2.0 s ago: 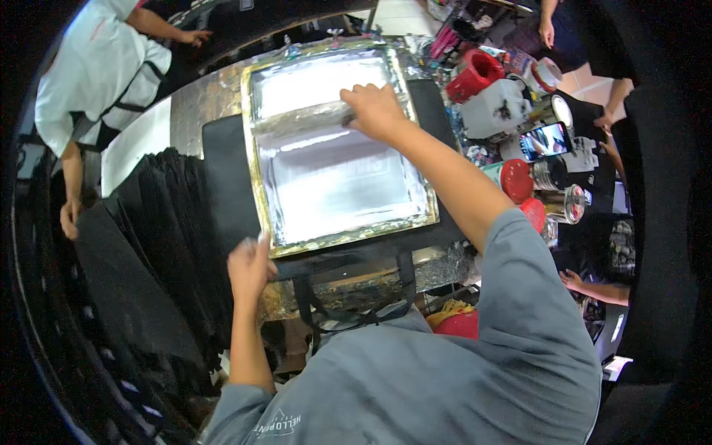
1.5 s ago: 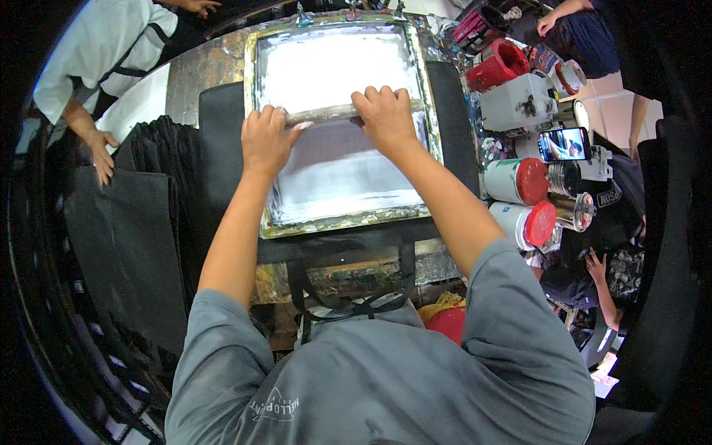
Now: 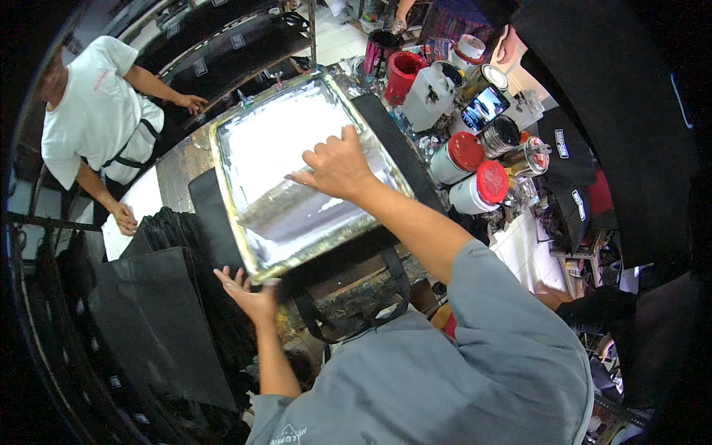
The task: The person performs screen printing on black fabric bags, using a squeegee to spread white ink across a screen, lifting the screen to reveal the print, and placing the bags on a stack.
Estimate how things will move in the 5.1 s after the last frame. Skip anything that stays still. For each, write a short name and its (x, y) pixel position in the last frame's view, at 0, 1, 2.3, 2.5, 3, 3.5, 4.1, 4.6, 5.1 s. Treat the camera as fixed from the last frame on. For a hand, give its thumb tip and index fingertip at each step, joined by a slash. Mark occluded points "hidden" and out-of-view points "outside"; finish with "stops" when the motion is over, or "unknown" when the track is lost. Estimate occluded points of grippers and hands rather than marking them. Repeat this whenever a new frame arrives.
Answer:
wooden screen printing frame: (309, 178) (280, 148) (282, 107) (263, 109) (268, 102) (269, 118) (269, 110) (304, 173) (303, 174)
wooden squeegee: (309, 184) (266, 122) (265, 71) (249, 70) (252, 74) (248, 84) (237, 75) (313, 189) (323, 215)
black fabric bag: (317, 202) (317, 202) (151, 273) (107, 255) (107, 255) hidden hidden hidden hidden
black fabric bag: (161, 328) (161, 328) (161, 328) (161, 328) (174, 308) (294, 225) (314, 199) (314, 210) (314, 210)
left hand: (276, 273)/(213, 264) (233, 248)/(195, 248) (107, 347)/(94, 351) (245, 353)/(230, 350) (220, 291)/(218, 283) (327, 237)/(299, 204) (339, 221)/(315, 181) (233, 285)/(275, 263) (246, 281)/(283, 264)
right hand: (295, 174)/(318, 162) (277, 110)/(316, 90) (285, 53)/(317, 29) (276, 53)/(310, 33) (273, 53)/(309, 31) (246, 60)/(300, 48) (236, 47)/(299, 43) (340, 189)/(332, 163) (352, 211)/(341, 191)

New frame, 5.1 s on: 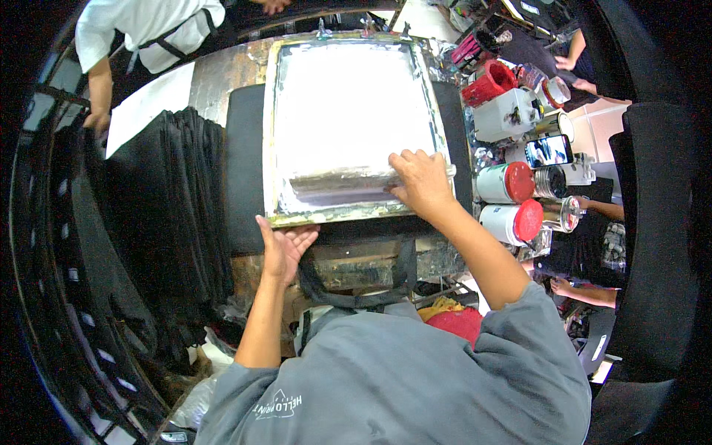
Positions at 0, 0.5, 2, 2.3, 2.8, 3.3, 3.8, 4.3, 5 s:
wooden screen printing frame: (356, 129) (354, 133) (357, 133) (364, 104) (363, 73) (371, 62) (360, 86) (370, 89) (373, 94)
wooden squeegee: (365, 180) (348, 107) (355, 207) (362, 134) (362, 31) (371, 24) (358, 144) (376, 144) (377, 148)
black fabric bag: (347, 167) (347, 167) (347, 167) (347, 167) (345, 171) (204, 193) (120, 142) (120, 142) hidden
left hand: (255, 218)/(296, 212) (263, 208)/(307, 237) (290, 230)/(269, 214) (260, 183)/(216, 158) (243, 211)/(225, 206) (78, 221)/(83, 217) (304, 212)/(316, 221) (361, 176)/(369, 177) (365, 176)/(375, 180)
right hand: (394, 188)/(395, 164) (373, 116)/(375, 94) (362, 218)/(381, 190) (380, 143)/(415, 118) (373, 30)/(437, 39) (381, 27)/(429, 21) (375, 151)/(414, 119) (375, 172)/(413, 148) (368, 184)/(412, 147)

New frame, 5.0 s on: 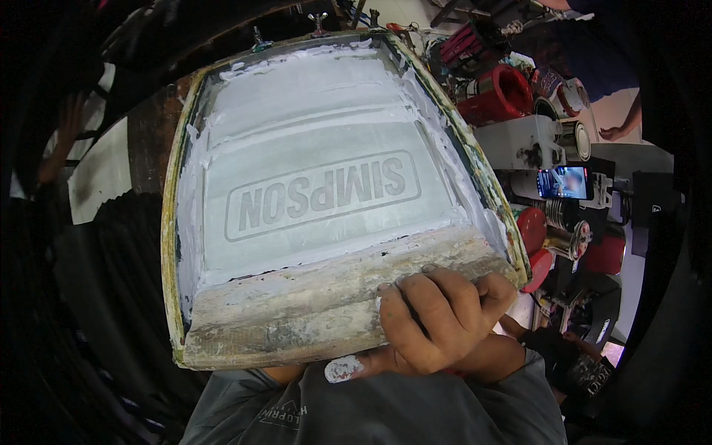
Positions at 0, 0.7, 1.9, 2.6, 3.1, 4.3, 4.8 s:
wooden screen printing frame: (328, 184) (327, 186) (310, 111) (303, 79) (303, 60) (305, 174) (322, 180)
wooden squeegee: (343, 303) (340, 304) (257, 163) (245, 117) (199, 72) (316, 232) (338, 254)
black fabric bag: hidden hidden (118, 293) (251, 252) hidden (328, 211) (328, 211)
left hand: (342, 235)/(355, 234) (350, 236)/(364, 237) (108, 312)/(85, 327) (375, 242)/(340, 207) unknown
right hand: (337, 364)/(392, 292) (344, 356)/(390, 300) (368, 199)/(441, 142) (265, 161)/(412, 1) (108, 11)/(466, 13) (348, 234)/(382, 180) (372, 248)/(363, 230)

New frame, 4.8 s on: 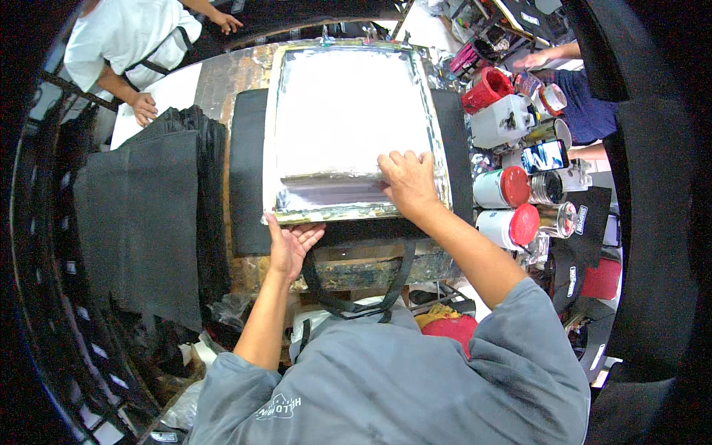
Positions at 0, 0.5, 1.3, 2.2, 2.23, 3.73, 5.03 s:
wooden screen printing frame: (354, 131) (352, 135) (352, 135) (355, 134) (354, 131) (333, 41) (356, 29)
wooden squeegee: (358, 180) (348, 97) (352, 156) (354, 198) (353, 193) (347, 13) (353, 2)
black fabric bag: (142, 228) (142, 228) (142, 228) (142, 228) (142, 228) (142, 228) (350, 170)
left hand: (261, 214)/(301, 210) (307, 195)/(300, 218) (328, 167)/(311, 154) (284, 226)/(258, 203) (281, 219)/(253, 198) (217, 260)/(199, 251) (385, 198)/(380, 156)
right hand: (386, 182)/(382, 159) (372, 106)/(373, 86) (379, 156)/(375, 148) (359, 215)/(385, 183) (361, 208)/(388, 176) (402, 15)/(435, 1) outside/(426, 4)

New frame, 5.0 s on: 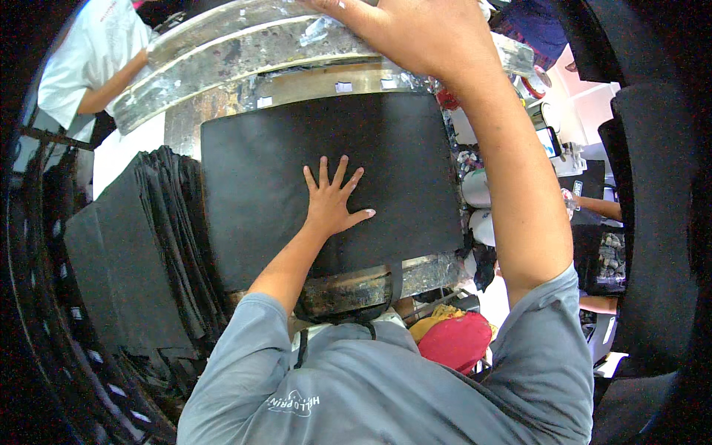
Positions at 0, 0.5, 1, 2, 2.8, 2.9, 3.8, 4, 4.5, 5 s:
wooden screen printing frame: (306, 47) (305, 51) (329, 155) (327, 152) (327, 152) (329, 151) (318, 62) (306, 61) (309, 60) (319, 63)
wooden squeegee: (295, 18) (253, 33) (336, 183) (324, 135) (339, 225) (339, 223) (307, 20) (299, 20) (298, 23) (318, 23)
black fabric bag: (332, 189) (330, 188) (330, 188) (330, 188) (330, 188) (330, 188) (287, 196) (203, 211) (83, 219) (83, 219)
black fabric bag: hidden hidden (131, 268) (131, 268) (131, 268) (131, 268) (131, 268) (131, 268) (131, 268) (200, 244)
left hand: (372, 213)/(361, 169) (356, 195)/(328, 144) (228, 255)/(271, 241) (297, 148)/(279, 136) (288, 259)/(257, 240) (283, 256)/(255, 240) (163, 217)/(170, 228) (87, 261)/(93, 260) (232, 265)/(192, 246) (303, 215)/(289, 191)
right hand: outside/(383, 4) (301, 0)/(375, 13) (366, 192)/(363, 163) (351, 135)/(343, 125) (350, 229)/(362, 204) (348, 233)/(364, 206) (348, 17)/(394, 7) (336, 20)/(385, 9) (348, 26)/(390, 9) (336, 22)/(386, 8)

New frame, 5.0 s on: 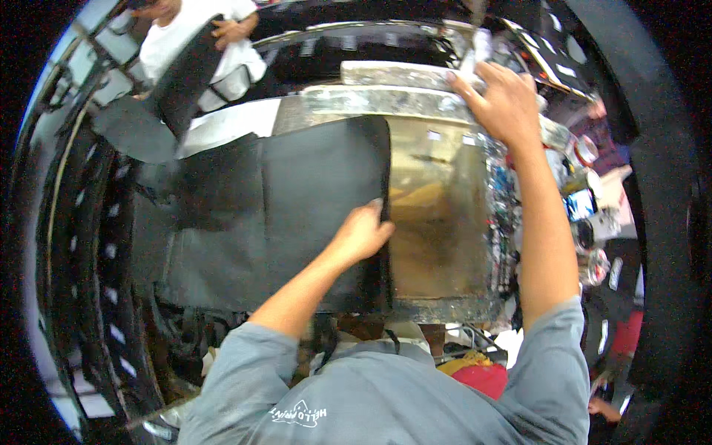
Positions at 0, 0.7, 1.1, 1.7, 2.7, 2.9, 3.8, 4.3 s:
wooden screen printing frame: (423, 107) (426, 96) (427, 87) (414, 178) (408, 185) (408, 185) (416, 174) (408, 109)
wooden squeegee: (432, 78) (434, 61) (430, 56) (415, 195) (407, 162) (409, 184) (411, 228) (409, 80)
black fabric bag: (295, 217) (404, 212) (407, 206) (401, 220) stops
left hand: (383, 224)/(375, 204) (443, 253)/(439, 211) (449, 244)/(443, 201) (309, 236)/(349, 240) (388, 167)/(371, 156) (387, 190)/(371, 179) (345, 243)/(321, 218) (318, 238)/(305, 240)
right hand: (445, 80)/(475, 76) (442, 47)/(479, 72) (441, 48)/(477, 66) (438, 209)/(439, 182) (430, 169)/(426, 160) (431, 190)/(428, 180) (417, 239)/(441, 215) (433, 80)/(478, 95)

